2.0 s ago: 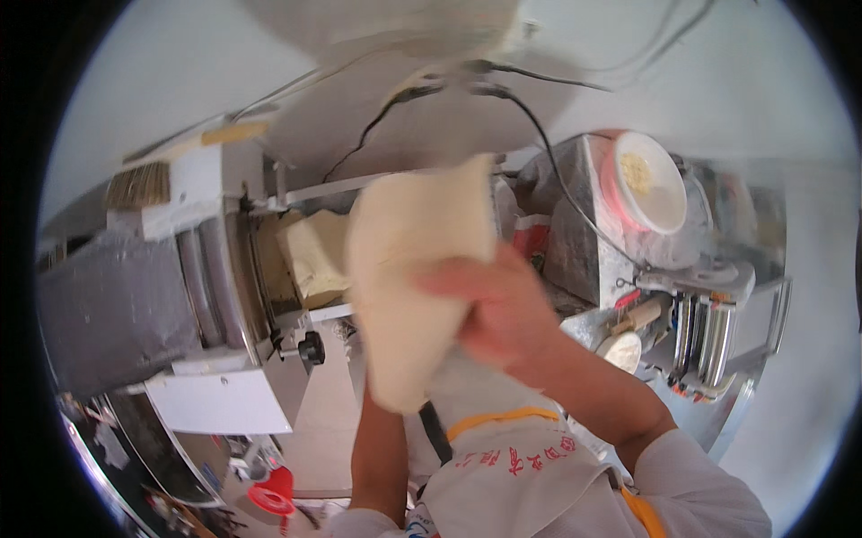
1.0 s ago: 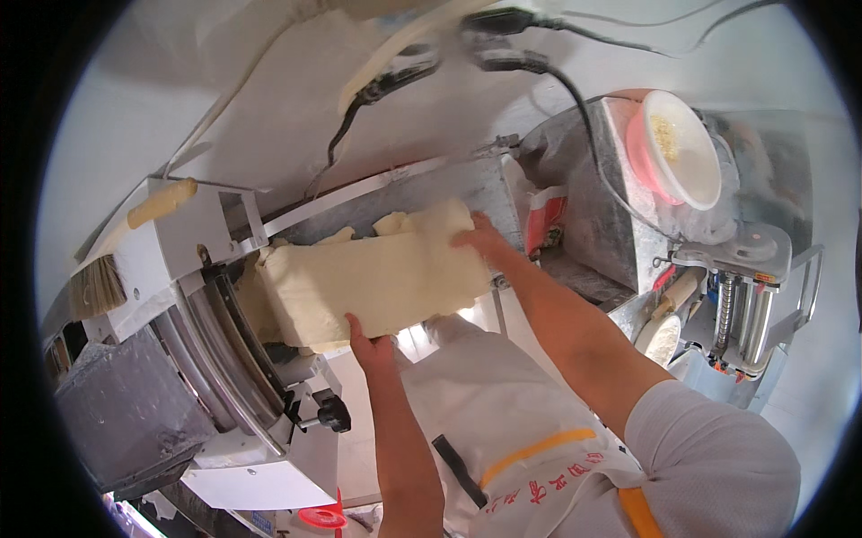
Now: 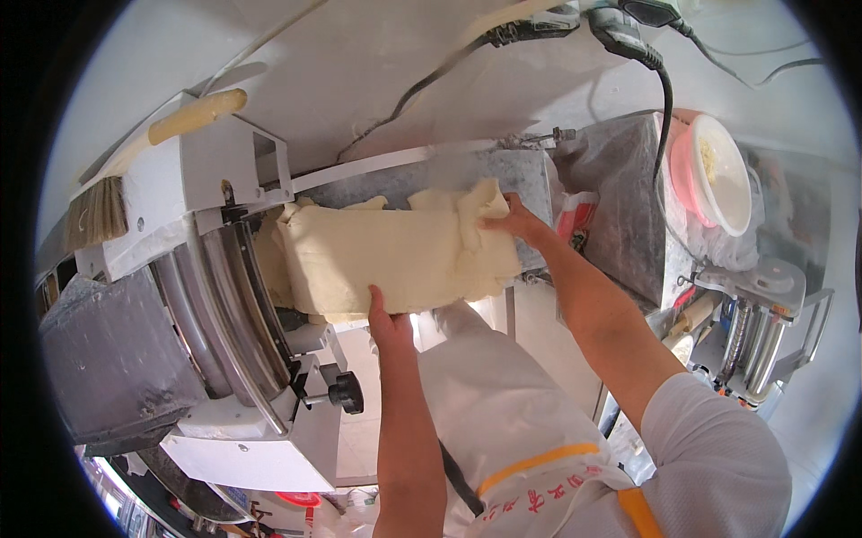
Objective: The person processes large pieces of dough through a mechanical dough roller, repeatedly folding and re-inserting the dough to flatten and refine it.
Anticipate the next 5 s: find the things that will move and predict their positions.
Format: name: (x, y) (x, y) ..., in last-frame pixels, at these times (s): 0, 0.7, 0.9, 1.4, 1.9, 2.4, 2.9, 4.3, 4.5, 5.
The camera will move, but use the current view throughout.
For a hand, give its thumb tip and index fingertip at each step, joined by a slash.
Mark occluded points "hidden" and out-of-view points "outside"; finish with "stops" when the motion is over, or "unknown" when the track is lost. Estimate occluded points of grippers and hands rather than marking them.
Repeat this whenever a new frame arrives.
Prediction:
large pale dough sheet: (397, 256) (397, 255) (400, 256) (615, 348) hidden hidden hidden hidden hidden hidden
left hand: (372, 285)/(378, 276) (373, 285)/(378, 276) (376, 284)/(380, 274) (341, 343)/(362, 308) unknown
right hand: (480, 221)/(493, 200) (473, 239)/(484, 217) (483, 258)/(484, 228) unknown

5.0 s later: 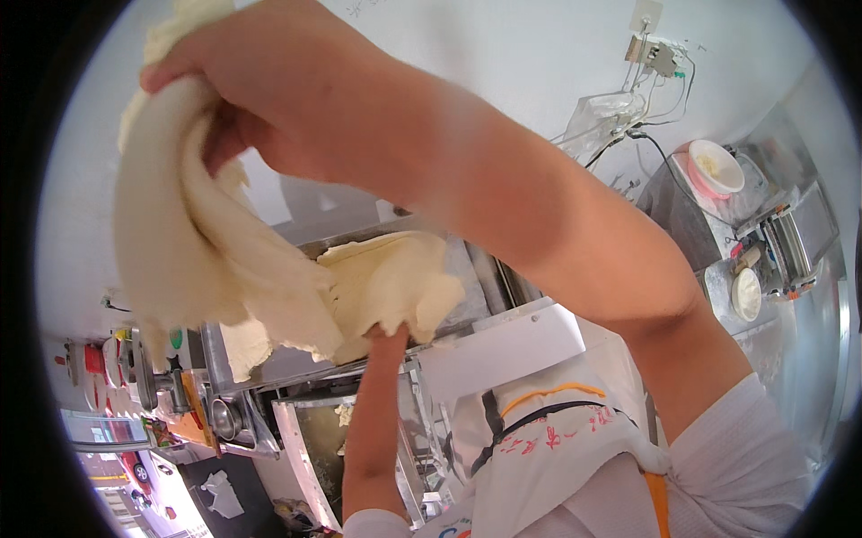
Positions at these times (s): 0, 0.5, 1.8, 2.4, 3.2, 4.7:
large pale dough sheet: (236, 256) (336, 266) (378, 289) (376, 301) (331, 283) (366, 290)
left hand: (401, 282)/(378, 263) (271, 311)/(263, 306) (396, 295)/(374, 280) (438, 296)/(418, 280) (387, 300)/(365, 288) (291, 348)/(269, 336)
right hand: (167, 84)/(183, 95) (406, 172)/(393, 180) (484, 254)/(487, 240) (472, 289)/(471, 275) (352, 333)/(329, 305) (365, 336)/(350, 316)

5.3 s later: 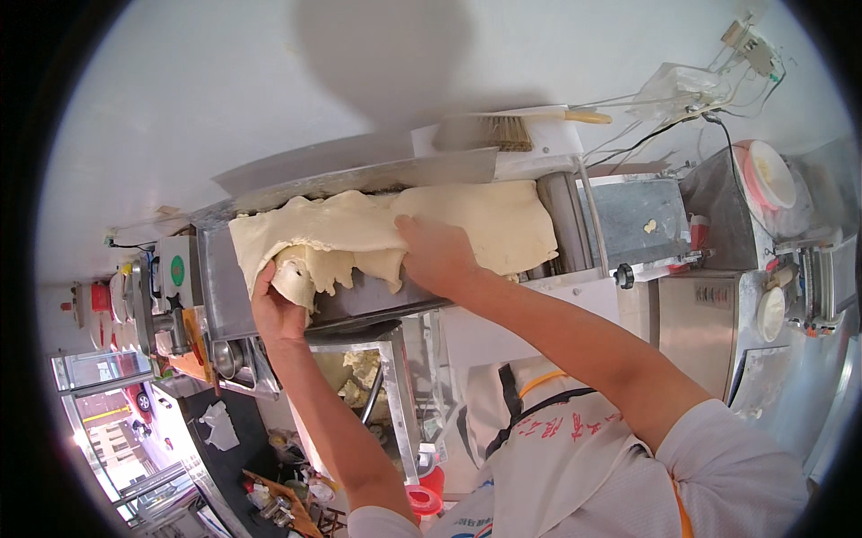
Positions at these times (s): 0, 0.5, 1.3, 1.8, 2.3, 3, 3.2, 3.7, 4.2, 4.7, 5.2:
large pale dough sheet: (377, 231) (330, 230) (365, 225) (452, 240) (467, 231) (470, 231) (474, 229) (368, 229) (430, 236) (418, 241) (429, 258)
left hand: (273, 262)/(277, 249) (243, 253)/(243, 241) (352, 277)/(339, 256) (429, 304)/(439, 249) (370, 254)/(349, 240) (468, 288)/(452, 227) (479, 279)/(476, 235) (165, 218)/(161, 205) (320, 284)/(274, 254) (302, 276)/(284, 267) (297, 304)/(266, 301)
right hand: (410, 250)/(405, 229) (390, 216)/(397, 204) (429, 285)/(418, 238) (531, 206)/(500, 194) (575, 177)/(530, 175) (601, 205)/(561, 198) (592, 201)/(556, 202) (405, 265)/(408, 241) (509, 282)/(505, 279) (622, 229)/(616, 228) (536, 233)/(533, 232)

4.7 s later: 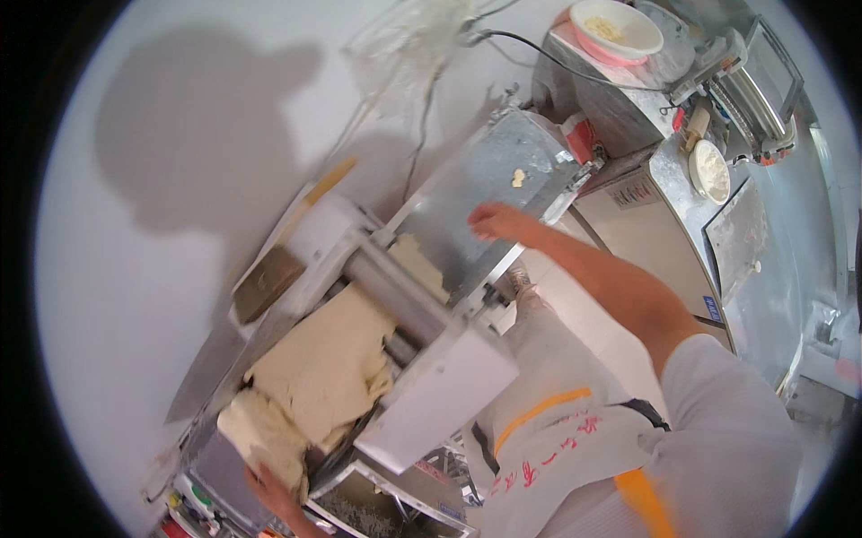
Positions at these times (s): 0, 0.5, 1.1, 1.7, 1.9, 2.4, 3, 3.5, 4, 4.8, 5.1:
large pale dough sheet: (317, 370) (327, 390) (333, 398) (337, 386) (443, 241) (443, 237) (447, 226) (304, 391) (322, 377) stops
left hand: (262, 467)/(249, 466) (274, 489)/(259, 498) (277, 493)/(260, 503) (278, 484)/(262, 496) (281, 484)/(266, 497) (277, 484)/(261, 494) (282, 479)/(267, 494) (309, 432)/(289, 436) (312, 428)/(287, 430) (313, 422)/(285, 412) (318, 422)/(288, 409)
right hand: (469, 234)/(466, 232) (403, 285)/(409, 272) (400, 274)/(410, 271) (420, 265)/(419, 252) (475, 222)/(475, 203) (458, 215)/(470, 183) (508, 193)/(508, 187) (483, 209)/(446, 179) (367, 344)/(367, 334) (356, 342)/(362, 340) (336, 324)/(341, 323)

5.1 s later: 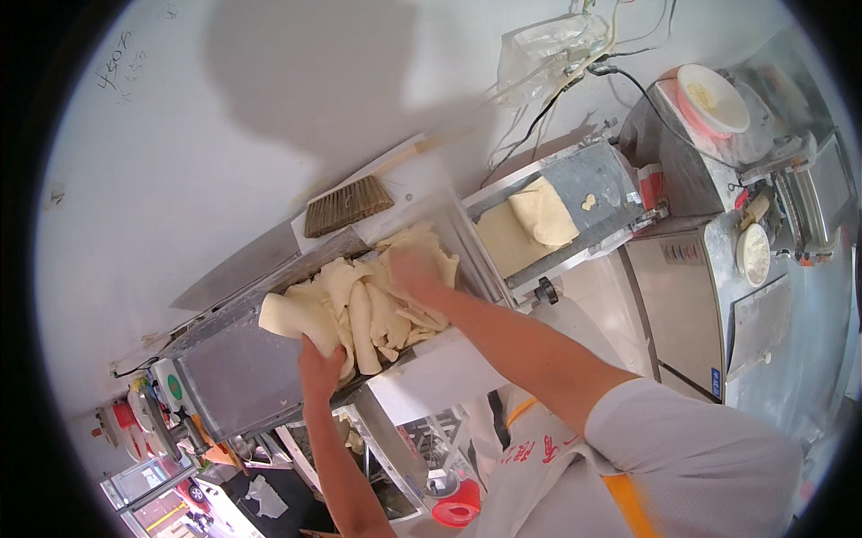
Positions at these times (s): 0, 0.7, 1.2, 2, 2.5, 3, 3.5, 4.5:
large pale dough sheet: (357, 307) (367, 294) (380, 294) (360, 328) (383, 304) (509, 224) (506, 227) (527, 212)
left hand: (342, 347)/(315, 326) (350, 339)/(324, 318) (353, 337)/(327, 317) (335, 359)/(318, 348) (369, 332)/(350, 310) (378, 335)/(355, 311) (389, 332)/(371, 310) (358, 287)/(342, 293)
right hand: (394, 266)/(398, 267) (402, 324)/(421, 335) (508, 277)/(517, 286) (575, 216)/(579, 207) (477, 226)/(472, 216) (531, 234)/(543, 215) (551, 226)/(555, 217) (583, 204)/(574, 203)

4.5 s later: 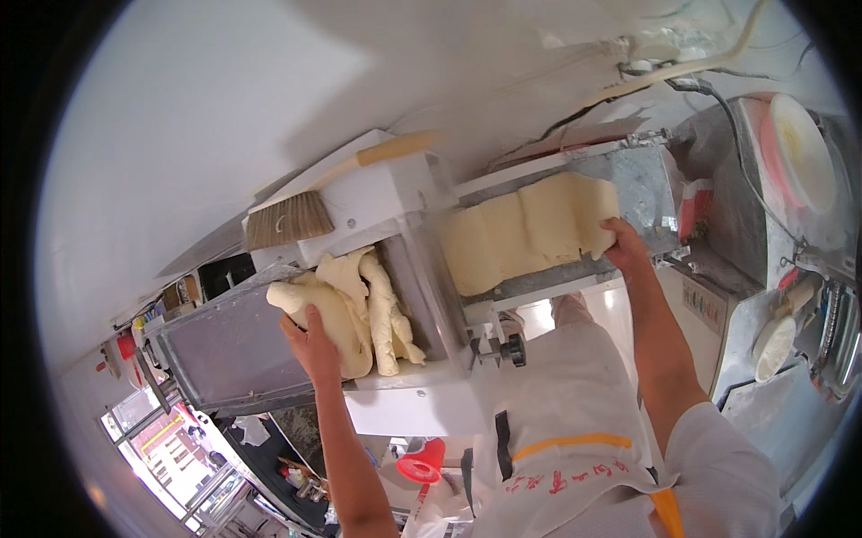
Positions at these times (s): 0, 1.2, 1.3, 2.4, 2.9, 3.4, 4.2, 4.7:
large pale dough sheet: (525, 231) (531, 233) (534, 232) (665, 278) (679, 241) (667, 238) (577, 231) (567, 230)
left hand: (307, 306)/(295, 304) (363, 274)/(319, 289) (363, 272)/(319, 286) (522, 272)/(539, 250) (618, 251)/(611, 240) (650, 232)/(659, 220) (480, 284)/(469, 300) (469, 278)/(456, 290)
right hand: (606, 221)/(595, 214) (606, 225)/(596, 215) (609, 224)/(598, 214) (820, 322)/(814, 313) (851, 313)/(851, 303) (829, 316)/(819, 280) (676, 203)/(657, 190) (668, 206)/(650, 196)

